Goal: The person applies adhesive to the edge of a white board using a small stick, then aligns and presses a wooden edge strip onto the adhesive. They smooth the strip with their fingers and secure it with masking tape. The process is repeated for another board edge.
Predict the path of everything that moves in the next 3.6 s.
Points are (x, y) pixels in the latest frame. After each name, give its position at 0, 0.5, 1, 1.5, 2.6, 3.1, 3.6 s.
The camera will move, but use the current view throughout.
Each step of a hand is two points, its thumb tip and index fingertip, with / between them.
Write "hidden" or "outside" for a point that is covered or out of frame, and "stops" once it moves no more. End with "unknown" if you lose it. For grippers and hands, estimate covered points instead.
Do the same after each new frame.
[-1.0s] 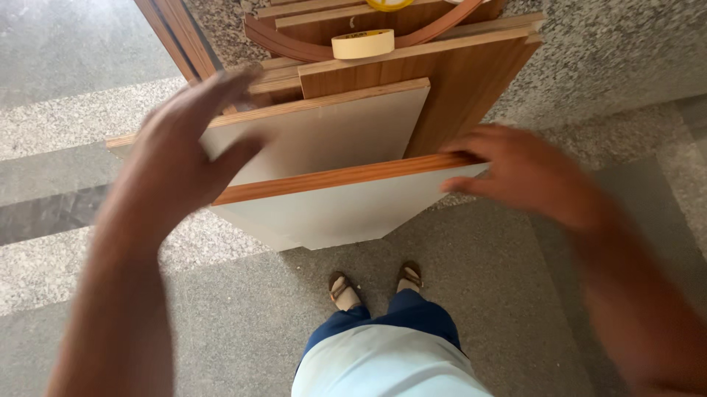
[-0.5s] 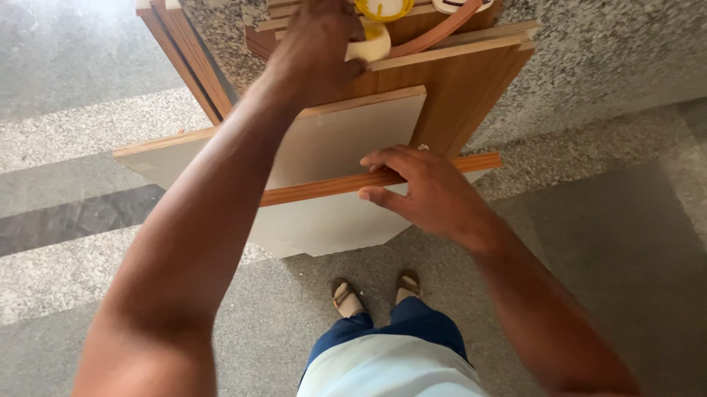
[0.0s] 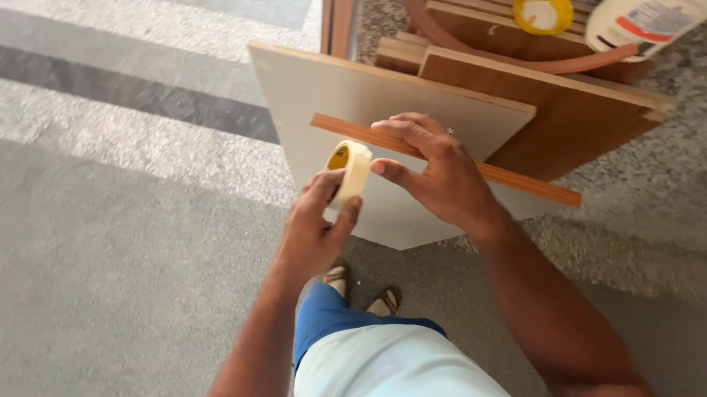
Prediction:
roll of masking tape: (348, 172) (312, 197) (305, 180) (306, 175) (315, 180) (318, 182) (345, 239)
white board with wooden edge strip: (425, 204) (421, 212) (401, 201) (401, 201) (422, 197) (431, 199) (436, 200)
left hand: (356, 200)/(349, 175) (333, 197)/(327, 200) (318, 182)/(331, 193) (313, 178)/(328, 194) (322, 164)/(335, 194) (324, 166)/(339, 190) (354, 220)/(362, 243)
right hand: (373, 164)/(378, 129) (332, 143)/(338, 148) (328, 133)/(342, 133) (329, 125)/(344, 126) (315, 159)/(331, 146) (317, 167)/(345, 154) (327, 167)/(349, 149)

